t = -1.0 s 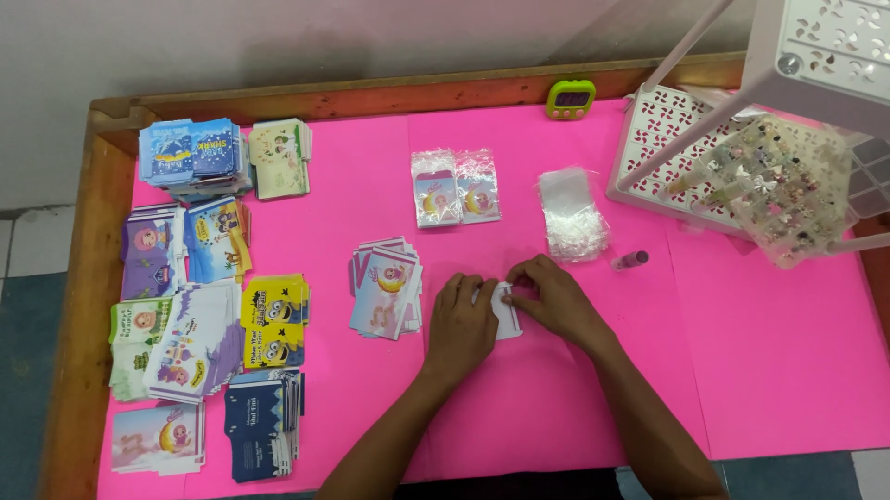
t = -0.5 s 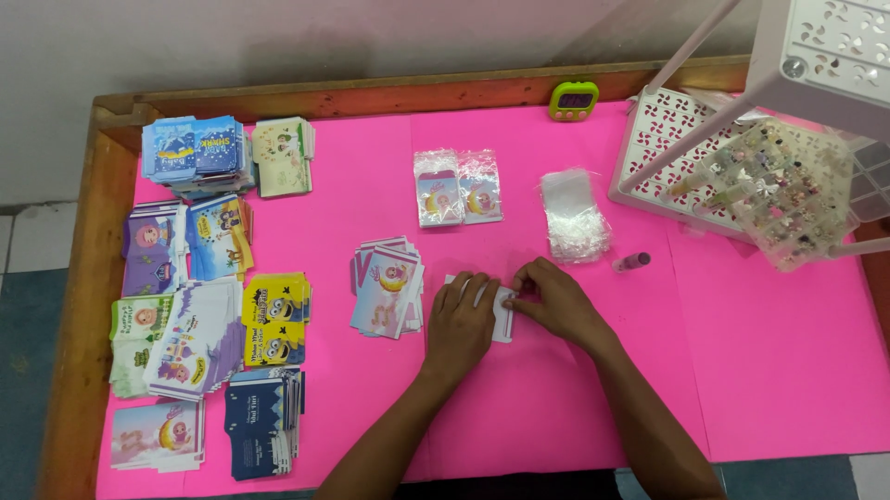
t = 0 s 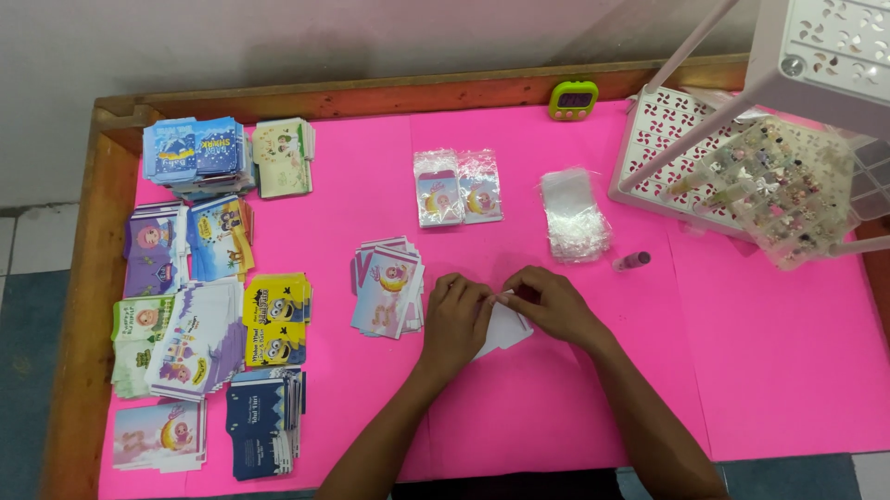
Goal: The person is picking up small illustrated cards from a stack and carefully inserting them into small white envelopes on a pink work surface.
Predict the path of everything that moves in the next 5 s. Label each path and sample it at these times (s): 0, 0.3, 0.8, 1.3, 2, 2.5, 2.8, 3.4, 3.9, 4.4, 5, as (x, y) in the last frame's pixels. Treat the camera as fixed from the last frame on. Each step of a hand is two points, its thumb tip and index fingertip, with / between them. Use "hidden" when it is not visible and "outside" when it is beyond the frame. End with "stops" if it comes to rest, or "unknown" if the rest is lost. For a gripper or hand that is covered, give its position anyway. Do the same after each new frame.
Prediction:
white paper envelope with purple edge: (502, 326) (505, 323) (505, 328) (504, 334) (506, 322) (512, 310) (508, 299) (508, 291) (509, 297) stops
right hand: (505, 303)/(505, 292) (516, 292)/(513, 286) (513, 298)/(507, 293) (517, 304)/(517, 301) (524, 283)/(523, 272) (500, 283)/(506, 274) (493, 286)/(488, 278) (488, 291)/(484, 284) (489, 292)/(489, 290) stops

